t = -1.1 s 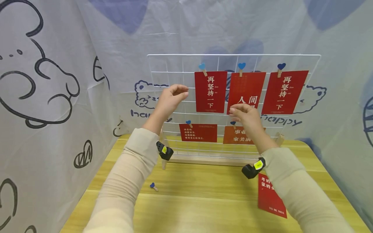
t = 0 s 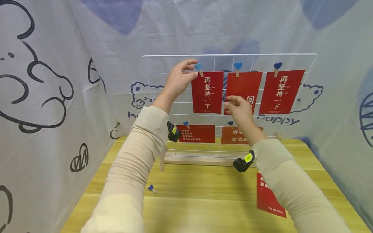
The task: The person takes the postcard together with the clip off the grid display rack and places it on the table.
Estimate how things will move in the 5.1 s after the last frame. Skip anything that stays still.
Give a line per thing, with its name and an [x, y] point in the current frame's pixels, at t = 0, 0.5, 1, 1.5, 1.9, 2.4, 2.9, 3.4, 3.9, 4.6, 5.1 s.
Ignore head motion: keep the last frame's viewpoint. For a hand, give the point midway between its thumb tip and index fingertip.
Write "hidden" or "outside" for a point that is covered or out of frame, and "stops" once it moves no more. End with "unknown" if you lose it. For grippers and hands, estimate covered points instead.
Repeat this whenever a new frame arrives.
red postcard reading 再坚持一下: [207, 93] [207, 93] [207, 93] [207, 94] [207, 94] [207, 95] [207, 97] [207, 104] [208, 113] [212, 126] [215, 137]
light blue heart clip: [199, 69] [199, 69] [200, 69] [199, 71] [199, 71] [198, 72] [198, 71] [194, 76] [191, 87] [189, 105] [187, 118]
left hand: [196, 70] [199, 70] [200, 68] [199, 69] [197, 71] [196, 71] [194, 71] [190, 77] [188, 87] [186, 104] [184, 117]
right hand: [222, 101] [221, 102] [218, 102] [217, 101] [217, 102] [217, 103] [217, 105] [217, 111] [218, 119] [221, 131] [224, 141]

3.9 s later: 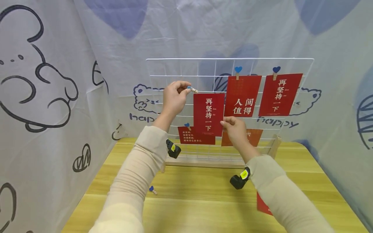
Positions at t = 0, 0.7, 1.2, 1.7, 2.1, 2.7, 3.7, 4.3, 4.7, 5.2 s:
red postcard reading 再坚持一下: [209, 115] [212, 128] [216, 139] [217, 149] [220, 157] [226, 167] [233, 177] [235, 182] [238, 185] [240, 190]
light blue heart clip: [192, 89] [190, 106] [187, 120] [182, 134] [178, 144] [172, 155] [160, 173] [152, 186] [150, 191] [148, 198]
left hand: [189, 89] [187, 106] [185, 119] [180, 132] [177, 141] [171, 152] [160, 169] [153, 180] [149, 185] [147, 192]
right hand: [218, 121] [221, 133] [224, 143] [226, 153] [228, 161] [233, 168] [241, 180] [242, 185] [245, 187] [247, 191]

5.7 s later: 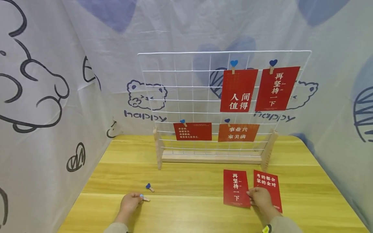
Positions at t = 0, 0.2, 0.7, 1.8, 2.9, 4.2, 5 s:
left hand: [144, 193] [143, 193] [144, 192] [142, 185] [168, 137] [205, 93] [222, 70]
right hand: [244, 188] [244, 189] [244, 190] [244, 181] [240, 140] [249, 105] [248, 101]

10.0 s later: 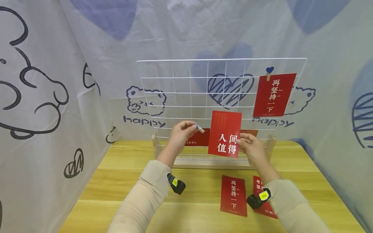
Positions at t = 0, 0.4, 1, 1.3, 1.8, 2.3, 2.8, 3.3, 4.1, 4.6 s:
red postcard reading 人间值得: [225, 134] [222, 145] [217, 161] [214, 170] [212, 179] [210, 183] [208, 185] [208, 187] [204, 190] [204, 191]
medium blue heart clip: [199, 129] [190, 140] [175, 161] [170, 168] [160, 181] [155, 191] [153, 198] [152, 205] [144, 215] [144, 218]
left hand: [195, 125] [186, 137] [173, 157] [168, 164] [160, 176] [155, 185] [153, 191] [152, 198] [144, 207] [143, 209]
right hand: [233, 136] [229, 147] [224, 162] [222, 169] [219, 176] [217, 179] [215, 181] [216, 182] [213, 184] [216, 185]

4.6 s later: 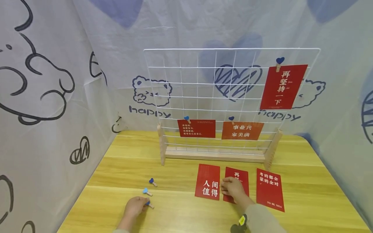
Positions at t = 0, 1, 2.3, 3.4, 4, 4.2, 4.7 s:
left hand: [149, 197] [153, 173] [195, 122] [228, 99] [245, 91] [252, 84] [264, 75]
right hand: [219, 177] [225, 163] [253, 132] [277, 114] [286, 104] [289, 102] [291, 101]

